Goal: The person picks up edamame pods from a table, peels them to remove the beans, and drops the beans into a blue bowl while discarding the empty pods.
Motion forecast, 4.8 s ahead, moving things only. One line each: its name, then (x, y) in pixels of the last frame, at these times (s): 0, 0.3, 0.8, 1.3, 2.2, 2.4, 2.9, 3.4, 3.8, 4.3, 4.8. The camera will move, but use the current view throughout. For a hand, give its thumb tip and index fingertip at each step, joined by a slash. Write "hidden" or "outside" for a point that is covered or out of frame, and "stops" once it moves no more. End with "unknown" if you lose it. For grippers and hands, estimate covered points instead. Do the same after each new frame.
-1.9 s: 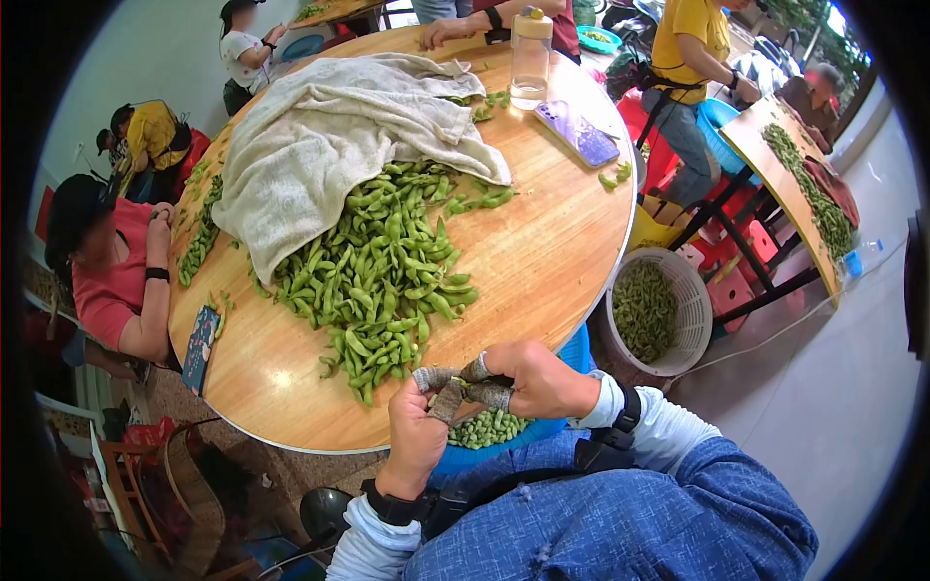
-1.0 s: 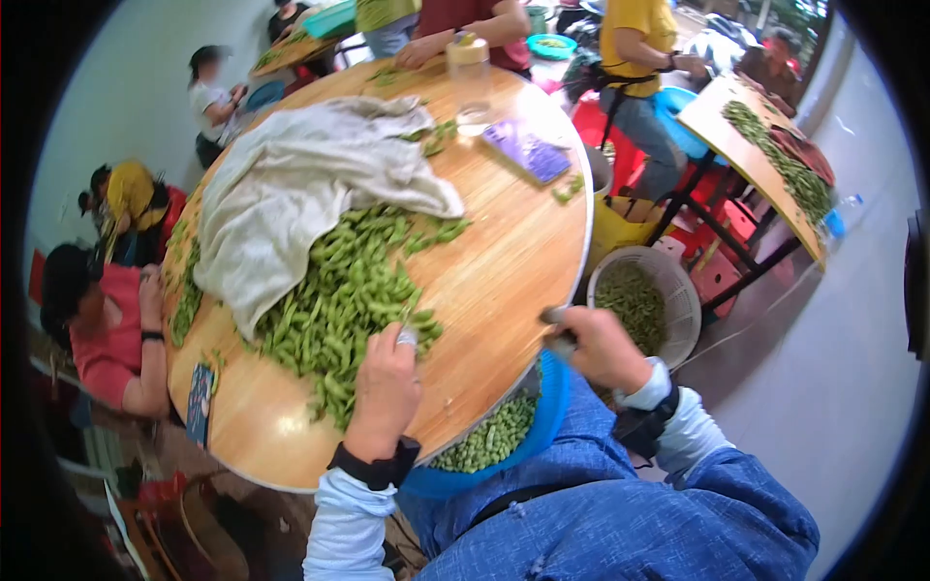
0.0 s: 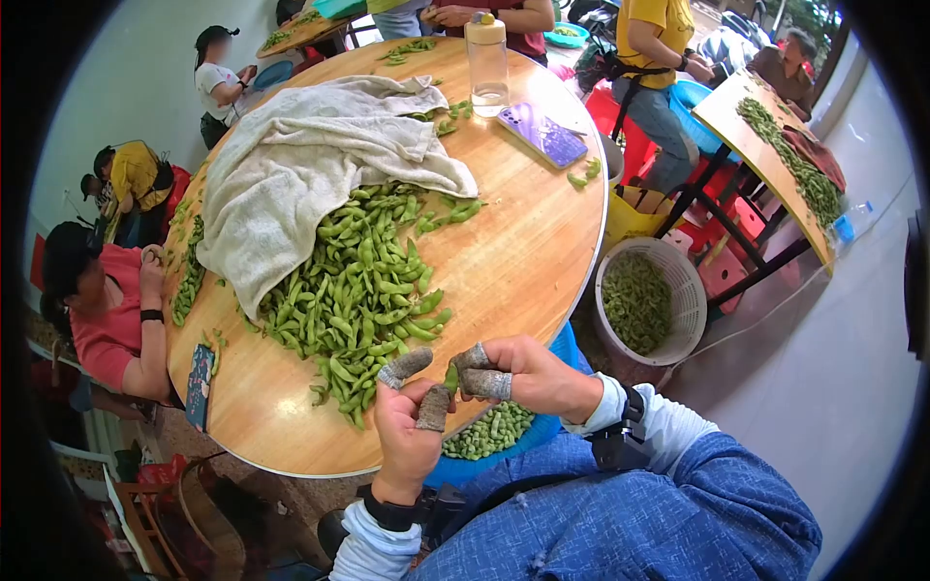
green edamame pod: (452, 379) (450, 376) (453, 373) (454, 384) (442, 392) (446, 382) (448, 401) (508, 349) hidden hidden hidden
left hand: (447, 387)/(422, 356) (446, 385)/(420, 357) (449, 389)/(423, 358) (445, 398)/(449, 400) (414, 386)/(439, 393) (436, 394)/(441, 392) (445, 404)/(452, 400) (437, 401)/(448, 393) (420, 342)/(420, 342) (441, 384)/(436, 372) (467, 400)/(459, 389)
right hand: (467, 382)/(455, 382) (462, 384)/(456, 388) (462, 379)/(457, 381) (467, 386)/(459, 391) (459, 395)/(446, 395) (459, 390)/(454, 388) (478, 413)/(477, 404) (531, 344)/(523, 345) (596, 299)/(589, 289) (513, 353)/(503, 344) (470, 379)/(453, 359)

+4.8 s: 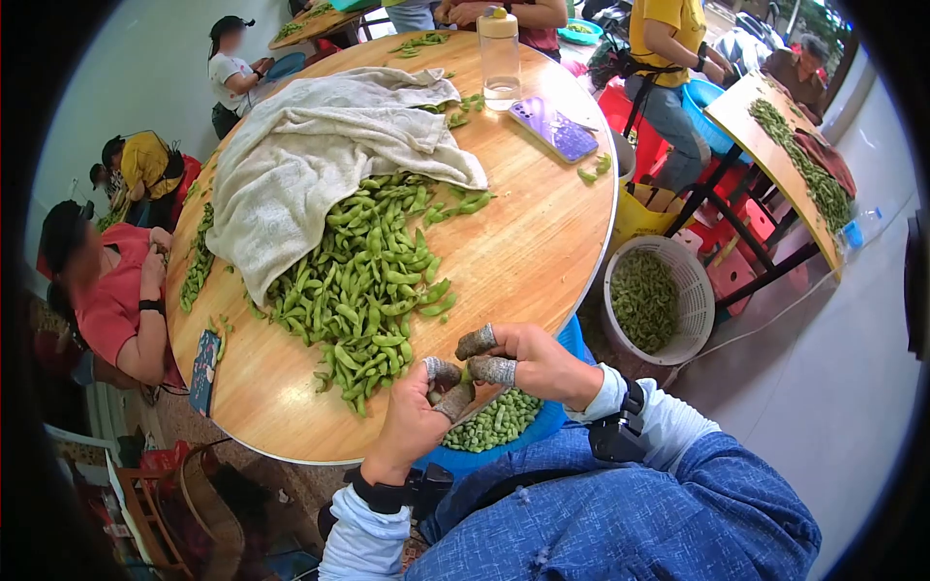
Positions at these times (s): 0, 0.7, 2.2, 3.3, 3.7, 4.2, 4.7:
green edamame pod: (465, 373) (473, 375) (461, 382) (442, 392) (487, 364) (483, 376) (463, 384)
left hand: (470, 390)/(462, 379) (462, 397)/(457, 379) (463, 401)/(452, 391) (430, 379)/(451, 383) (477, 408)/(476, 400) (482, 402)/(472, 393) (464, 411)/(464, 397)
right hand: (473, 369)/(457, 349) (483, 372)/(481, 384) (470, 384)/(462, 389) (473, 399)/(460, 387) (496, 353)/(487, 362) (483, 382)/(475, 384) (466, 398)/(455, 399)

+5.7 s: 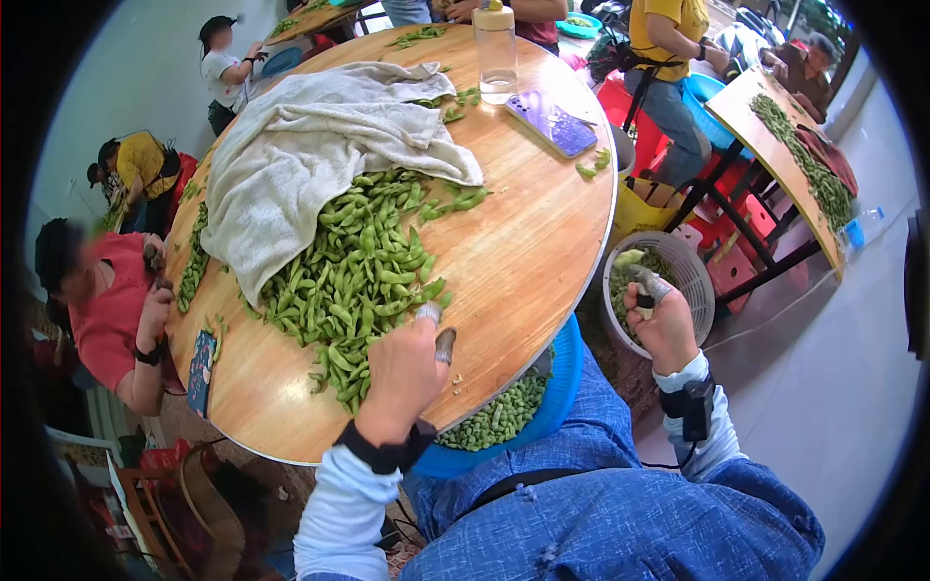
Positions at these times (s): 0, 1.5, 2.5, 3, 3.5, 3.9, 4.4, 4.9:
green edamame pod: (440, 301) (450, 331) (466, 390) stops
left hand: (443, 335)/(431, 320) (441, 375)/(424, 353) (431, 394)/(437, 385) (462, 402)/(468, 399) (463, 420)/(476, 405) (464, 417)/(475, 407) (462, 404)/(450, 387) (461, 396)/(453, 395)
right hand: (645, 273)/(635, 272) (515, 347)/(509, 337) (484, 380)/(466, 362) (474, 389)/(461, 383) (475, 394)/(470, 401) (473, 392)/(466, 395) (469, 387)/(465, 389) (480, 396)/(472, 385)

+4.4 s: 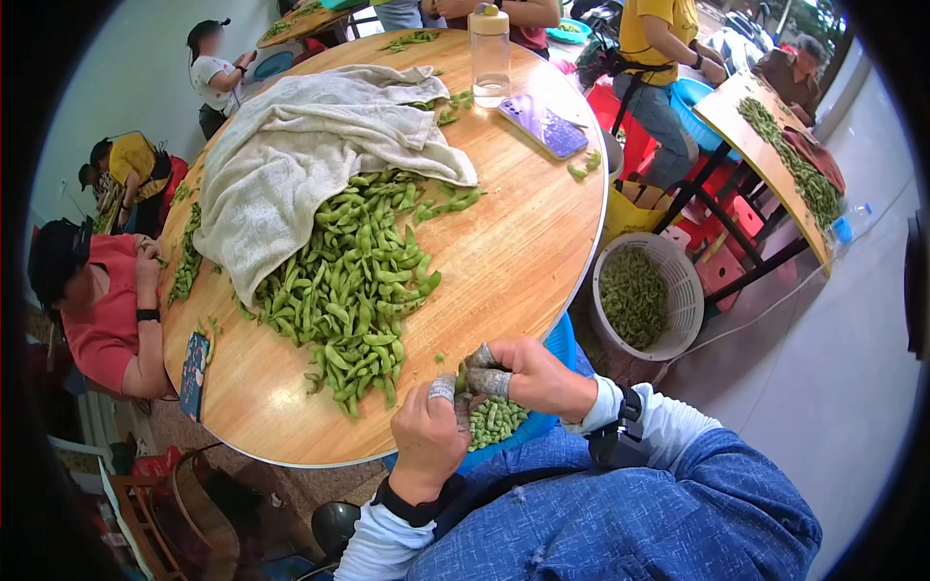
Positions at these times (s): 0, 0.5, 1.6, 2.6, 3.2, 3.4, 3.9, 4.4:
green edamame pod: (462, 379) (462, 380) (468, 373) (461, 395) (489, 396) (504, 365) hidden hidden
left hand: (462, 400)/(450, 383) (462, 390)/(453, 390) (467, 407)/(457, 392) (469, 415)/(471, 398) (483, 421)/(495, 399) (487, 435)/(494, 413) (403, 332)/(404, 316) (404, 354)/(397, 331)
right hand: (470, 381)/(465, 384) (480, 390)/(472, 380) (476, 380)/(465, 382) (480, 402)/(469, 391) (502, 397)/(493, 390) (516, 361)/(505, 363) (610, 281)/(596, 276) (495, 340)/(479, 326)

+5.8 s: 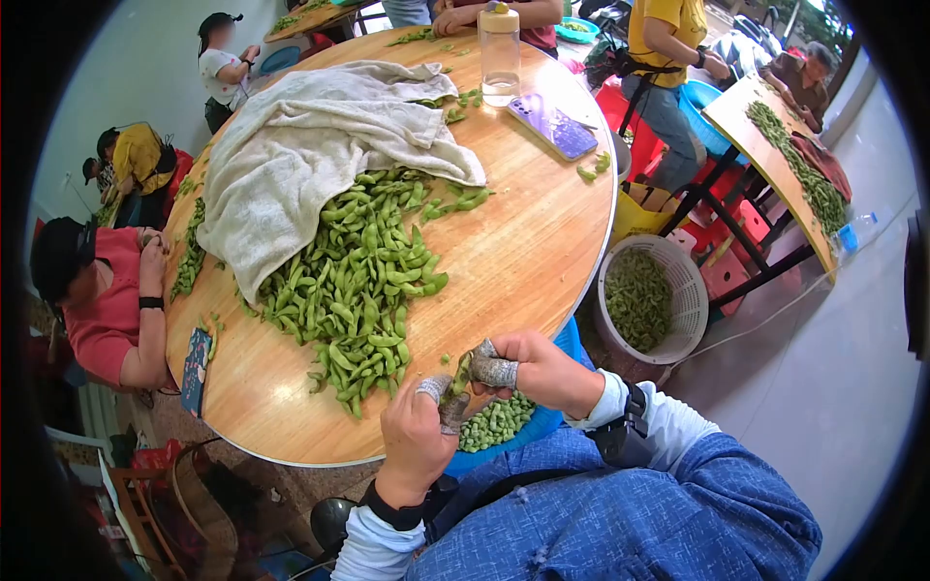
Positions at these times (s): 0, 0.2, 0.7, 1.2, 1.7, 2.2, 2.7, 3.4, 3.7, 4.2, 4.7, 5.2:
green edamame pod: (462, 373) (456, 378) (450, 378) (446, 381) (437, 392) (448, 368) (445, 381) (534, 322) hidden hidden hidden hidden
left hand: (455, 396)/(445, 379) (456, 399)/(453, 393) (430, 394)/(438, 389) (458, 398)/(445, 388) (407, 373)/(422, 384) (447, 376)/(448, 379) (441, 390)/(446, 382) (482, 429)/(490, 408) (488, 440)/(502, 423) (490, 443)/(500, 431) (488, 445)/(490, 428) (375, 324)/(361, 317)
right hand: (475, 374)/(468, 378) (475, 377)/(462, 381) (463, 379)/(454, 385) (456, 383)/(450, 391) (459, 398)/(440, 379) (461, 383)/(459, 377) (462, 386)/(458, 386) (556, 311)/(544, 317) (643, 273)/(633, 268) (542, 369)/(539, 368) (537, 374)/(535, 372) (499, 373)/(488, 367)

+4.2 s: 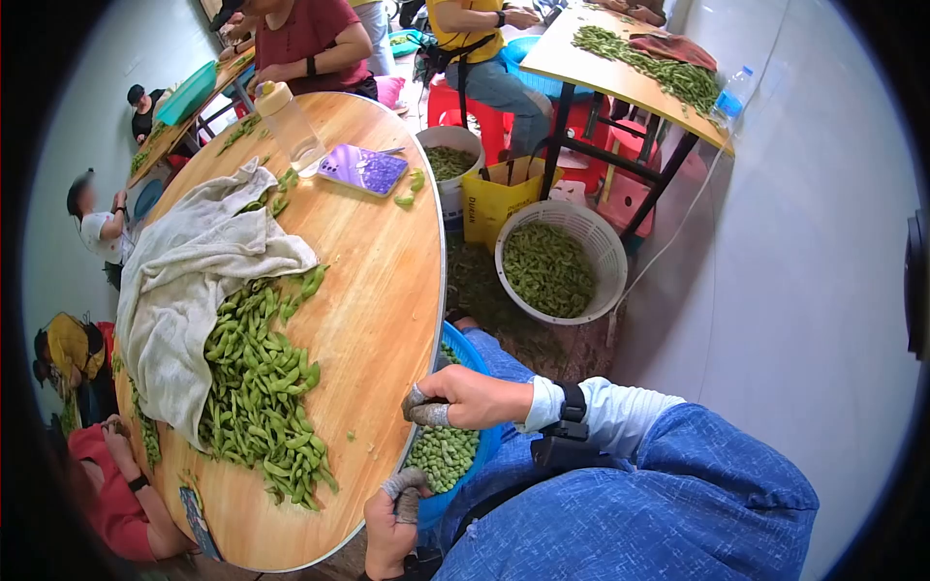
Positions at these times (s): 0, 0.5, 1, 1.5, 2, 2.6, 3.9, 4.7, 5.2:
green edamame pod: hidden hidden hidden hidden (341, 474) (351, 459) (352, 454) (342, 453) (344, 450)
left hand: (417, 493)/(421, 480) (418, 496)/(411, 481) (280, 432)/(268, 431) (284, 455)/(269, 441) (319, 467)/(350, 467) (366, 472)/(340, 462) (366, 494)/(353, 496) (345, 468)/(339, 458) (358, 465)/(347, 459)
right hand: (417, 417)/(418, 415) (407, 427)/(408, 425) (375, 440)/(369, 436) (337, 462)/(328, 450) (360, 450)/(323, 446) (358, 450)/(357, 460) (357, 451)/(355, 460) (355, 466)/(350, 461) (359, 455)/(350, 450)

